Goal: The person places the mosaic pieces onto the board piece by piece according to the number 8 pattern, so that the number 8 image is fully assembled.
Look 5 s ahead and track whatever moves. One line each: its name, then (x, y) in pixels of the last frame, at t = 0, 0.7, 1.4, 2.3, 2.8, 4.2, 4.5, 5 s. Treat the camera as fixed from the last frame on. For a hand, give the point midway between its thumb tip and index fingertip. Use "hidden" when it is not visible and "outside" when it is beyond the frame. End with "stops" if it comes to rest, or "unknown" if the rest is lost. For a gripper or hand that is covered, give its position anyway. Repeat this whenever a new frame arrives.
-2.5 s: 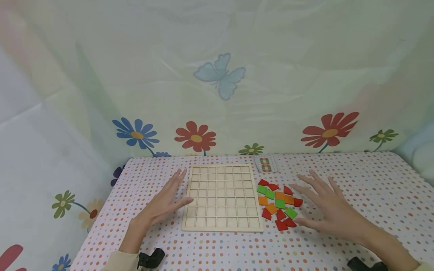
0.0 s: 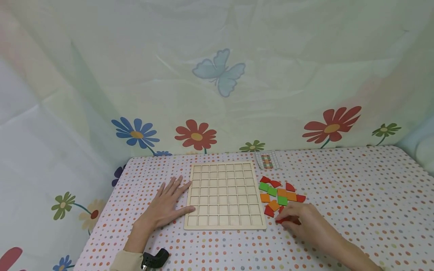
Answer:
red quarter-circle mosaic piece: (280, 221) (231, 184) (214, 173) stops
right hand: (288, 225) (241, 185) (222, 172) (221, 174) stops

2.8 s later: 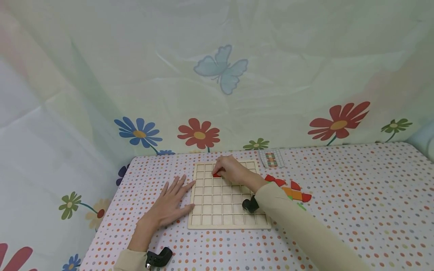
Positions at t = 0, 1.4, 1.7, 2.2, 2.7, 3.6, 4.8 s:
right hand: (224, 175) (224, 176) (224, 174) (224, 176) (230, 185) (267, 231) (304, 219)

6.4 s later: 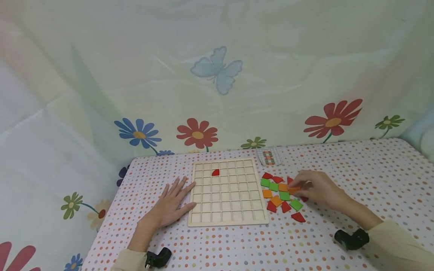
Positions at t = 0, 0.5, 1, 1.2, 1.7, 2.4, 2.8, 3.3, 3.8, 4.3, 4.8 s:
orange square mosaic piece: (294, 190) (275, 178) (237, 169) (231, 168) (224, 171) stops
right hand: (300, 192) (282, 178) (246, 169) (238, 168) (231, 169) (232, 170) (233, 171) (258, 197) (300, 222) stops

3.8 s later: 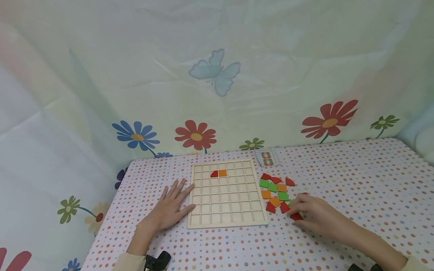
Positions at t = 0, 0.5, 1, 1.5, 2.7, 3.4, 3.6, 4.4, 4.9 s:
red quarter-circle mosaic piece: (296, 217) (295, 217) (295, 217) (295, 218) (247, 179) (231, 167) (231, 169) (231, 172) (230, 172)
right hand: (299, 222) (302, 221) (301, 220) (299, 221) (254, 181) (238, 169) stops

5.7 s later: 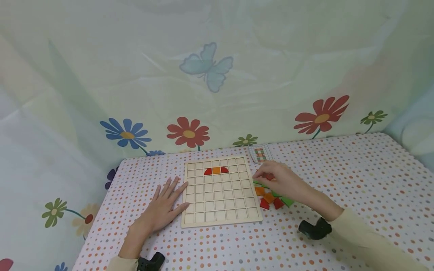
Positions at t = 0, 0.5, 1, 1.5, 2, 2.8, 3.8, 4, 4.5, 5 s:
green square mosaic piece: (288, 201) (288, 201) (287, 200) (287, 199) (286, 202) (250, 180) (208, 179) stops
right hand: (264, 181) (290, 200) (292, 204) (293, 202) (294, 204) (257, 180) (214, 178) stops

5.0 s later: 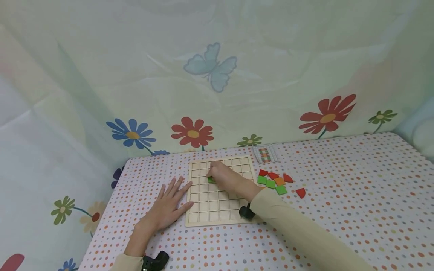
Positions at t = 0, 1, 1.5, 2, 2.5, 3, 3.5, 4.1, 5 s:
green square mosaic piece: (281, 190) (281, 190) (281, 190) (282, 190) (284, 189) (281, 182) (238, 174) (229, 177) (229, 178)
right hand: (219, 180) (275, 194) (288, 194) (289, 192) (290, 192) (287, 184) (245, 174) (237, 175) (236, 176)

